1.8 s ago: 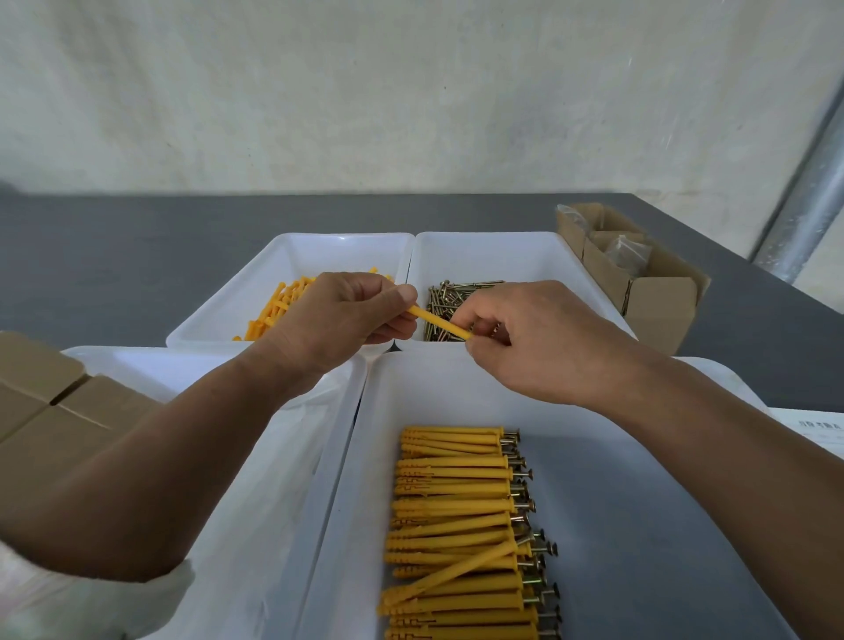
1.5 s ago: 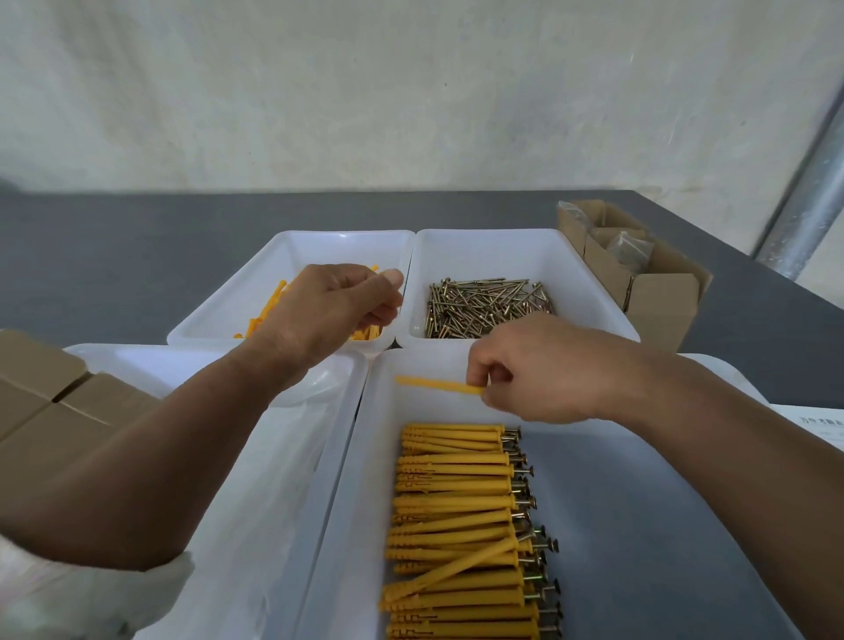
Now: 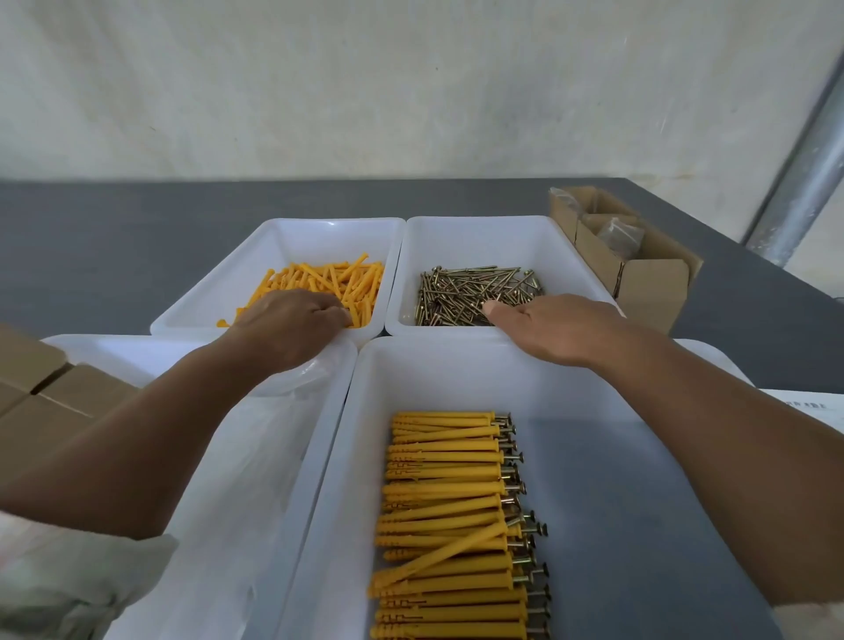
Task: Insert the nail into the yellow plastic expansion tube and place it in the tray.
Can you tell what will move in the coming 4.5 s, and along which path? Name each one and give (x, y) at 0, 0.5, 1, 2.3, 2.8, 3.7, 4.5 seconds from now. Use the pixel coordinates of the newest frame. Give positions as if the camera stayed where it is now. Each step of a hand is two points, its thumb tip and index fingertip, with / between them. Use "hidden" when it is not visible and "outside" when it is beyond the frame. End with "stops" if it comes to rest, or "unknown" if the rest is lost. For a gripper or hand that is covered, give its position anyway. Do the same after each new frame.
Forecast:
yellow expansion tube: hidden hidden (354, 275) (415, 356) (402, 347) (426, 307) (436, 324)
metal nail: hidden hidden hidden (472, 286) (472, 262) (452, 299) (458, 322)
left hand: (339, 303)/(349, 323) (341, 306)/(365, 309) (358, 283)/(363, 277) (445, 325)/(447, 324) (438, 313)/(443, 317) (428, 313)/(430, 316) (436, 333)/(437, 308)
right hand: (484, 298)/(504, 315) (479, 302)/(504, 309) (479, 300)/(503, 306) (478, 217)/(467, 266) (461, 263)/(442, 265) (474, 286)/(439, 278) (431, 326)/(409, 312)

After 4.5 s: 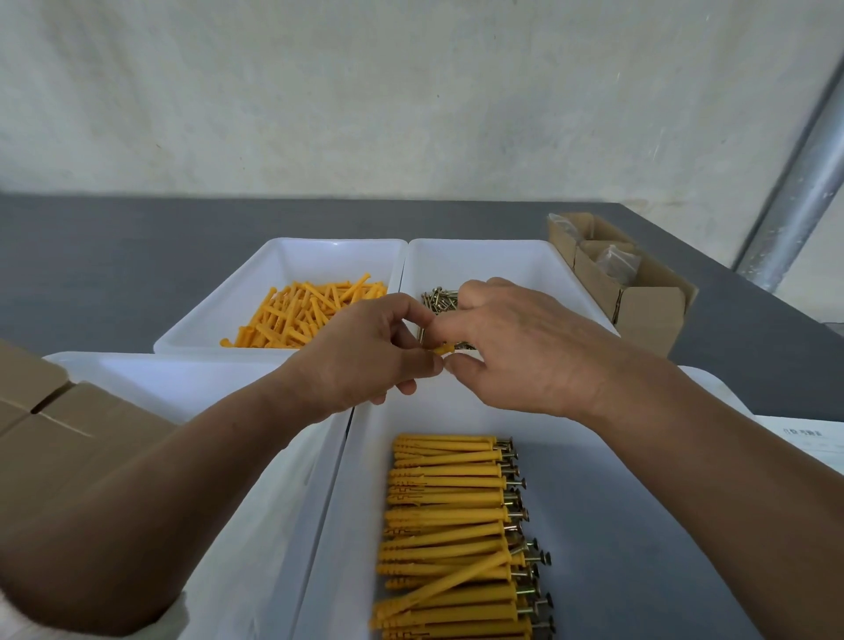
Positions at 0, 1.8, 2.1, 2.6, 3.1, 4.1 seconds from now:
left hand: (440, 357)/(442, 332) (359, 320)/(337, 353) (360, 318)/(326, 360) (361, 318)/(339, 357) (361, 317)/(335, 353) (348, 303)/(356, 295)
right hand: (436, 351)/(414, 336) (465, 520)/(491, 514) (457, 309)/(496, 347) (458, 327)/(483, 332) (460, 327)/(492, 361) (466, 326)/(489, 365)

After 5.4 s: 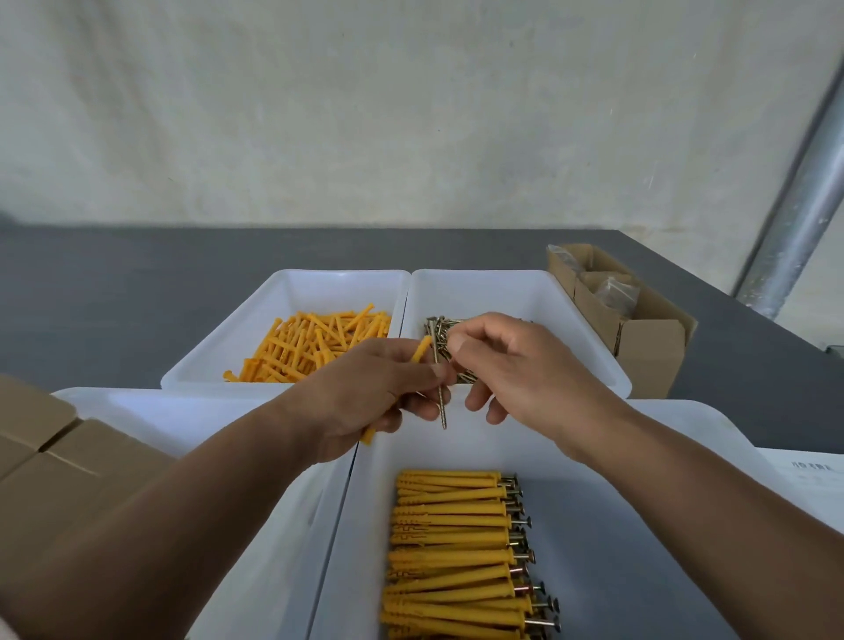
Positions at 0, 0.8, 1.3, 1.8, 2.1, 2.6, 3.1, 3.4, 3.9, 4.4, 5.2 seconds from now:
yellow expansion tube: (410, 363) (372, 373) (363, 360) (362, 349) (374, 327) (387, 325) (407, 335) (421, 364) (442, 539) hidden hidden
metal nail: (439, 383) (453, 375) (420, 363) (427, 348) (447, 322) (446, 331) hidden hidden hidden hidden hidden
left hand: (444, 368)/(452, 384) (396, 332)/(416, 338) (372, 324)/(387, 323) (359, 316)/(368, 323) (354, 305)/(376, 320) (373, 310)/(383, 319) (403, 319)/(414, 325) (419, 321)/(426, 331) (367, 332)/(368, 338) (359, 350)/(346, 365) (367, 355)/(322, 394)
right hand: (452, 335)/(441, 343) (480, 325)/(474, 324) (457, 335)/(459, 330) (465, 326)/(468, 323) (487, 305)/(490, 302) (468, 332)/(476, 338) (452, 354)/(451, 351) (452, 397)/(451, 399) (506, 545)/(500, 537) (507, 584)/(512, 570) (487, 365)/(505, 371)

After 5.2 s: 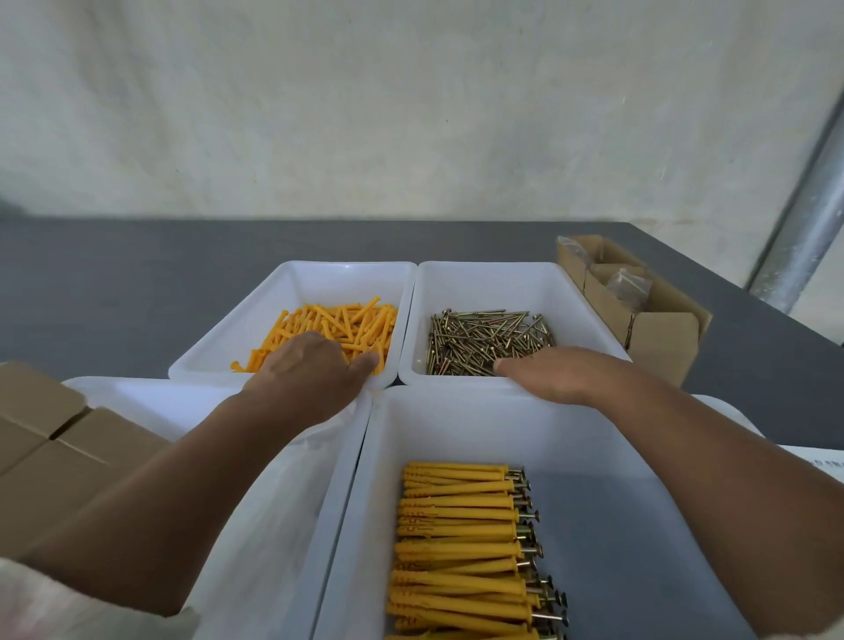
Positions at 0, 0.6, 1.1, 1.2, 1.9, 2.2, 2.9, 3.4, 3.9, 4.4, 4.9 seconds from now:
yellow expansion tube: hidden hidden hidden (382, 309) (458, 378) (461, 386) (468, 387) (473, 387) (475, 393) (459, 434) (459, 468)
metal nail: hidden hidden hidden hidden (517, 349) (520, 328) (513, 347) (515, 358) (516, 378) hidden hidden
left hand: (373, 347)/(329, 385) (349, 346)/(330, 374) (378, 342)/(362, 367) (383, 318)/(373, 345) (468, 376)/(462, 395) (473, 383)/(466, 401) (476, 393)/(464, 408) (477, 394)/(465, 411) (478, 396)/(471, 412) (470, 380)/(472, 383) (462, 373)/(469, 375)
right hand: (494, 358)/(512, 364) (504, 368)/(520, 390) (514, 360)/(539, 380) (524, 356)/(537, 376) (528, 336)/(503, 335) (536, 313)/(510, 318) (536, 324)/(502, 324) (518, 337)/(490, 340) (497, 378)/(463, 372) (499, 426)/(495, 435) (496, 449)/(484, 443)

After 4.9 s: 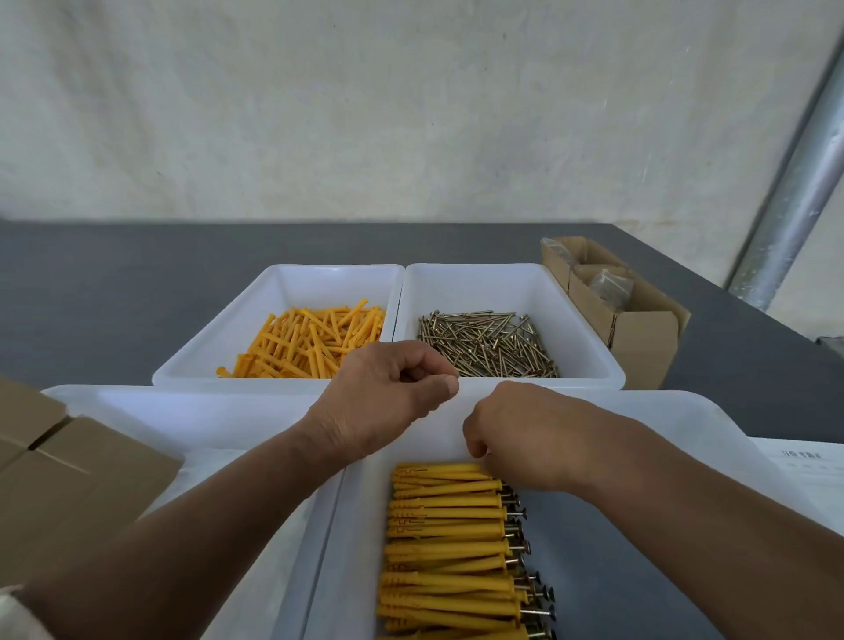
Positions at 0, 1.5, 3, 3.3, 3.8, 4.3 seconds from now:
yellow expansion tube: hidden hidden hidden (401, 330) (444, 389) (435, 369)
metal nail: hidden hidden hidden hidden (505, 370) (458, 375)
left hand: (450, 374)/(457, 376) (357, 348)/(324, 384) (371, 339)/(365, 327) (407, 314)/(400, 316) (446, 364)/(448, 362) (427, 344)/(439, 342)
right hand: (485, 449)/(472, 444) (498, 365)/(518, 388) (489, 357)/(492, 373) (485, 357)/(501, 382) (500, 357)/(499, 363) (460, 369)/(454, 369)

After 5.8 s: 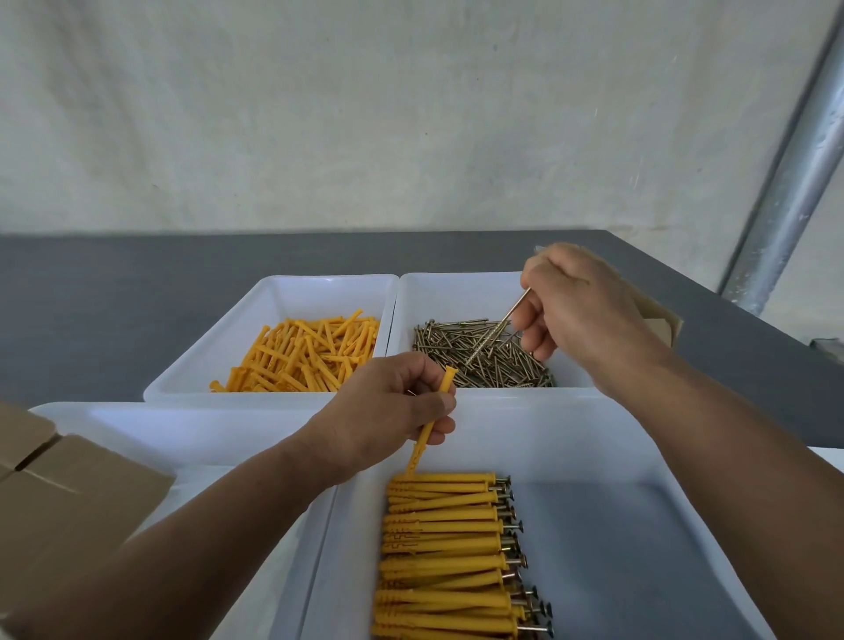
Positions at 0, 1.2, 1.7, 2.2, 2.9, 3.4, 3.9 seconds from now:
yellow expansion tube: (430, 422) (465, 414) (433, 487) hidden hidden hidden hidden
left hand: (447, 398)/(449, 398) (458, 406)/(461, 411) (344, 354)/(354, 361) (360, 358)/(348, 393) (361, 359)/(346, 391) (362, 358)/(338, 401) (362, 360)/(341, 395)
right hand: (530, 265)/(518, 287) (466, 414)/(467, 421) (475, 468)/(482, 476) (453, 380)/(471, 400) (475, 377)/(477, 399) (475, 380)/(488, 397) (470, 374)/(501, 397)

